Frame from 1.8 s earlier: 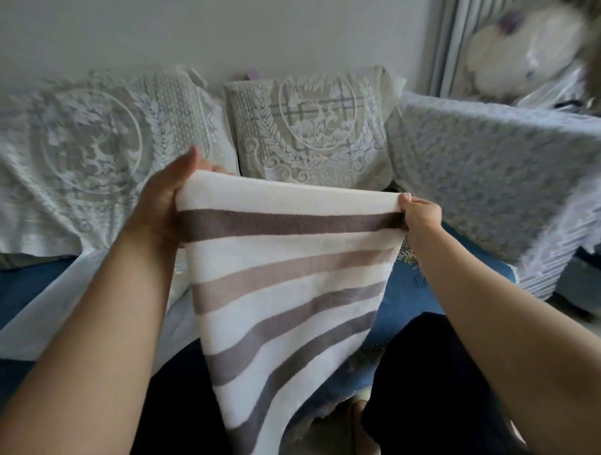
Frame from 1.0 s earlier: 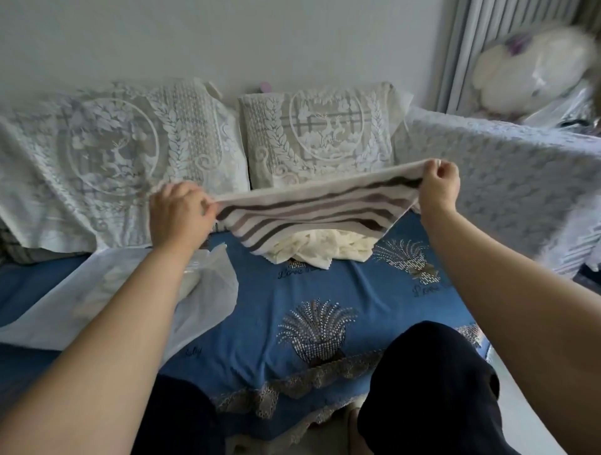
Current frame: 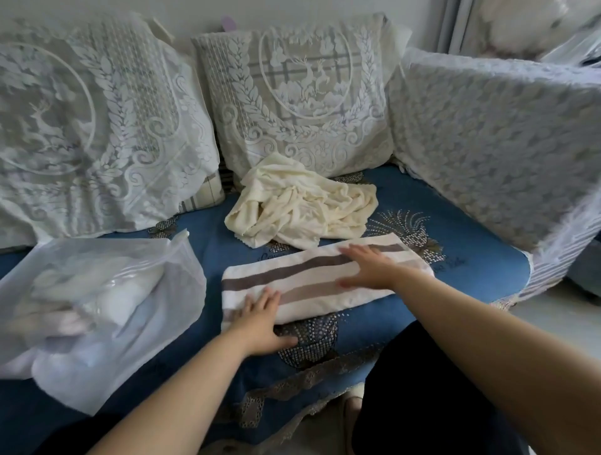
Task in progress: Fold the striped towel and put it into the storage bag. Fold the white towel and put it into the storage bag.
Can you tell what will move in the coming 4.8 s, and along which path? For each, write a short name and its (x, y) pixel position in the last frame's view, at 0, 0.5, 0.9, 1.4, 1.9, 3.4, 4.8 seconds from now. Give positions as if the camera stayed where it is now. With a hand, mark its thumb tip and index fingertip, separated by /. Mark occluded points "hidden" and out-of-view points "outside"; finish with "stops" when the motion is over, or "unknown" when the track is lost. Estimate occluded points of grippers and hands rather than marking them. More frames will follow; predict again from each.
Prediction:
brown and white striped towel: (319, 280) (307, 269) (267, 245) (190, 313) (157, 314) (107, 312) (107, 312)
cream fluffy towel: hidden hidden hidden hidden hidden (268, 212) (255, 305)
translucent plastic storage bag: (99, 305) (99, 305) (99, 305) (55, 318) (71, 312) (82, 305) (92, 311)
left hand: (297, 337)/(278, 286) (282, 300)/(273, 277) (185, 247)/(183, 240) (109, 268)/(110, 290) (129, 269)/(136, 281) (167, 241)/(173, 238) (242, 286)/(260, 268)
right hand: (336, 284)/(340, 246) (320, 257)/(315, 250) (302, 209)/(283, 212) (165, 356)/(152, 332) (130, 296)/(113, 303) (269, 246)/(266, 231) (258, 284)/(269, 270)

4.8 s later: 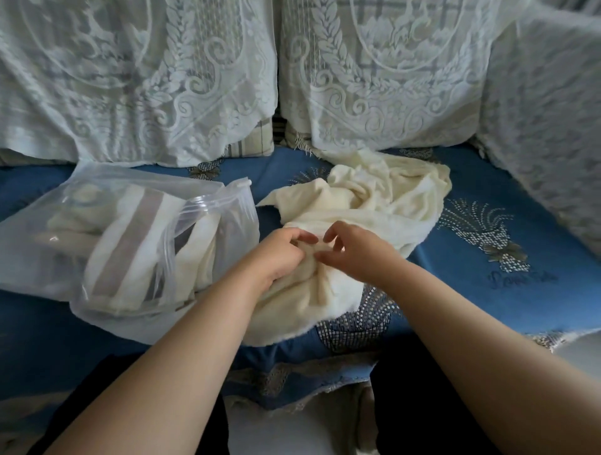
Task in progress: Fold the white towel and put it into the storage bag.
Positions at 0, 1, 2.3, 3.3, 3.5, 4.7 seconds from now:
cream fluffy towel: (305, 277) (326, 233) (367, 288) (306, 307) (308, 306) (312, 310)
left hand: (295, 252)/(317, 237) (306, 243)/(329, 217) (298, 219)/(326, 216) (257, 250)/(257, 244) (269, 255)/(270, 261) (292, 237)/(292, 245)
right hand: (314, 254)/(326, 241) (303, 259)/(327, 254) (379, 262)/(397, 283) (345, 287)/(347, 266) (344, 290)/(344, 284) (301, 243)/(299, 242)

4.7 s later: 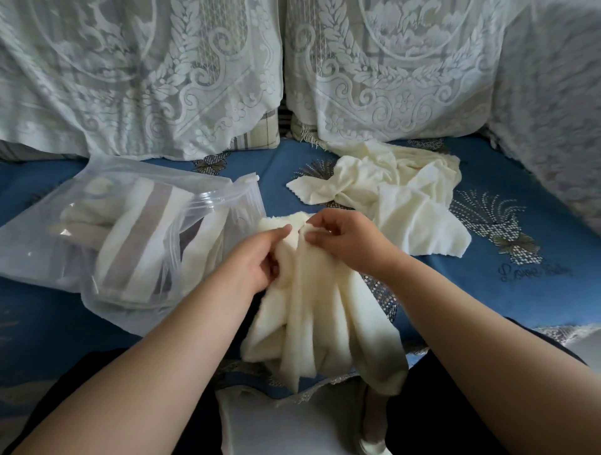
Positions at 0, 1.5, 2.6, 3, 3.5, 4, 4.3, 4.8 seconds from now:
cream fluffy towel: (317, 300) (316, 318) (341, 425) (392, 243) (430, 254) (377, 288) (364, 273) (365, 244)
left hand: (298, 228)/(297, 236) (322, 233)/(297, 228) unknown
right hand: (306, 233)/(304, 232) (316, 227)/(316, 227) (516, 137)/(503, 161) (556, 25)/(561, 48) (519, 154)/(520, 160) (417, 218)/(449, 187) (368, 334)/(352, 262) (380, 209)/(353, 209)

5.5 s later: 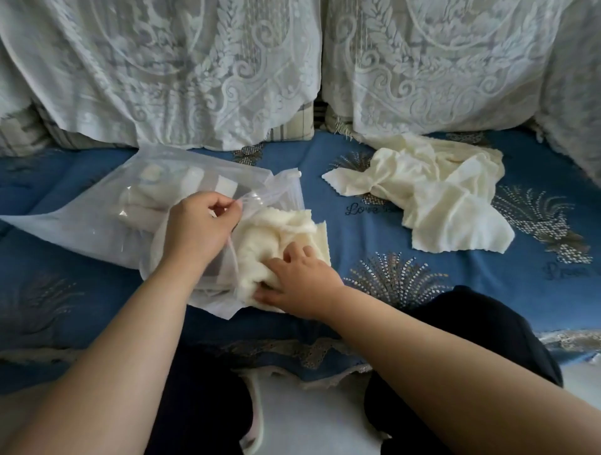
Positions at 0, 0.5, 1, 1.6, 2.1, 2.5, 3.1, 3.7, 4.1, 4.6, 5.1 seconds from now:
cream fluffy towel: (280, 246) (270, 217) (243, 217) (239, 231) (231, 239) (201, 201) (175, 214) stops
small white scalloped towel: (455, 211) (455, 211) (455, 211) (455, 211) (455, 211) (455, 211) (468, 215) (378, 258) (389, 199) (392, 300) (364, 244)
translucent plastic storage bag: (164, 218) (129, 221) (123, 221) (141, 226) (148, 229) (180, 218) (185, 220) stops
left hand: (238, 200)/(240, 209) (237, 193)/(234, 212) (217, 192)/(224, 186) (223, 199)/(234, 197) (226, 211)/(237, 216) (185, 189)/(200, 189) (324, 203)/(327, 190) (375, 239)/(374, 245) (324, 159)/(328, 159) (372, 260)/(372, 266) (341, 194)/(356, 197)
right hand: (254, 289)/(267, 257) (262, 212)/(256, 214) (224, 257)/(217, 235) (230, 264)/(248, 227) (231, 262)/(250, 242) (204, 242)/(194, 229) (418, 215)/(430, 193) (363, 242)/(397, 251) (470, 144)/(453, 188) (395, 241)/(402, 248) (426, 198)/(413, 195)

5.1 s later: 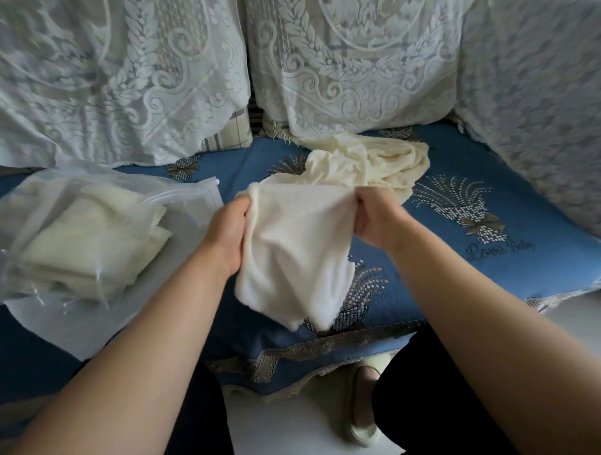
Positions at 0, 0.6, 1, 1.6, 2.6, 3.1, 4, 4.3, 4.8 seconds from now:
small white scalloped towel: (299, 249) (289, 213) (297, 190) (304, 149) (316, 287) (289, 283) (149, 269) (129, 251) (129, 251)
translucent plastic storage bag: (94, 253) (94, 253) (94, 253) (94, 253) (94, 253) (48, 261) (17, 265) (43, 249) (89, 245)
left hand: (260, 201)/(273, 203) (225, 176)/(209, 147) (173, 139)/(167, 117) (181, 133)/(185, 127) (255, 255)/(249, 251) (158, 242)/(127, 205) (115, 217)/(124, 221) (141, 194)/(146, 192) (266, 196)/(271, 180)
right hand: (347, 197)/(333, 196) (381, 158)/(375, 131) (396, 133)/(390, 111) (416, 124)/(431, 116) (363, 255)/(373, 249) (275, 253)/(288, 256) (150, 252)/(177, 221) (228, 217)/(241, 228) (333, 206)/(335, 201)

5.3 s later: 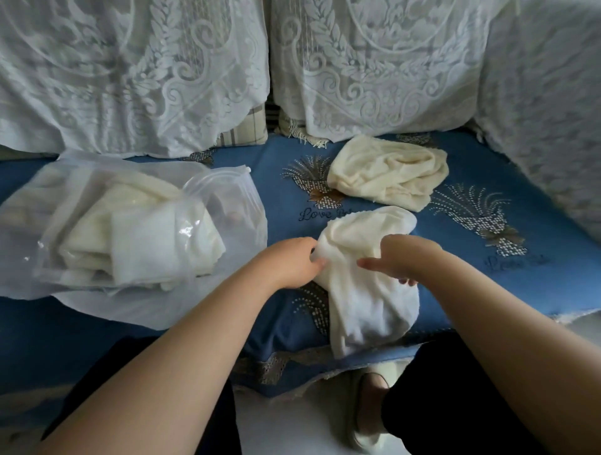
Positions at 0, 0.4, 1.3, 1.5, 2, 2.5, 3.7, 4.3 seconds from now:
small white scalloped towel: (366, 277) (373, 282) (379, 182) (381, 199) (382, 192) (382, 211) (354, 256) (217, 276)
translucent plastic storage bag: (127, 236) (127, 236) (127, 236) (127, 236) (127, 236) (127, 236) (127, 236) (87, 248)
left hand: (326, 255)/(318, 246) (346, 238)/(325, 237) (292, 132)/(280, 90) (275, 148)/(288, 92) (221, 124)/(231, 65) (251, 136)/(253, 110) (221, 210)/(208, 164) (179, 212)/(184, 230)
right hand: (355, 265)/(393, 275) (405, 294)/(423, 301) (481, 163)/(473, 153) (504, 179)/(484, 136) (534, 140)/(540, 107) (485, 99)/(486, 88) (355, 240)/(366, 229) (202, 250)/(195, 249)

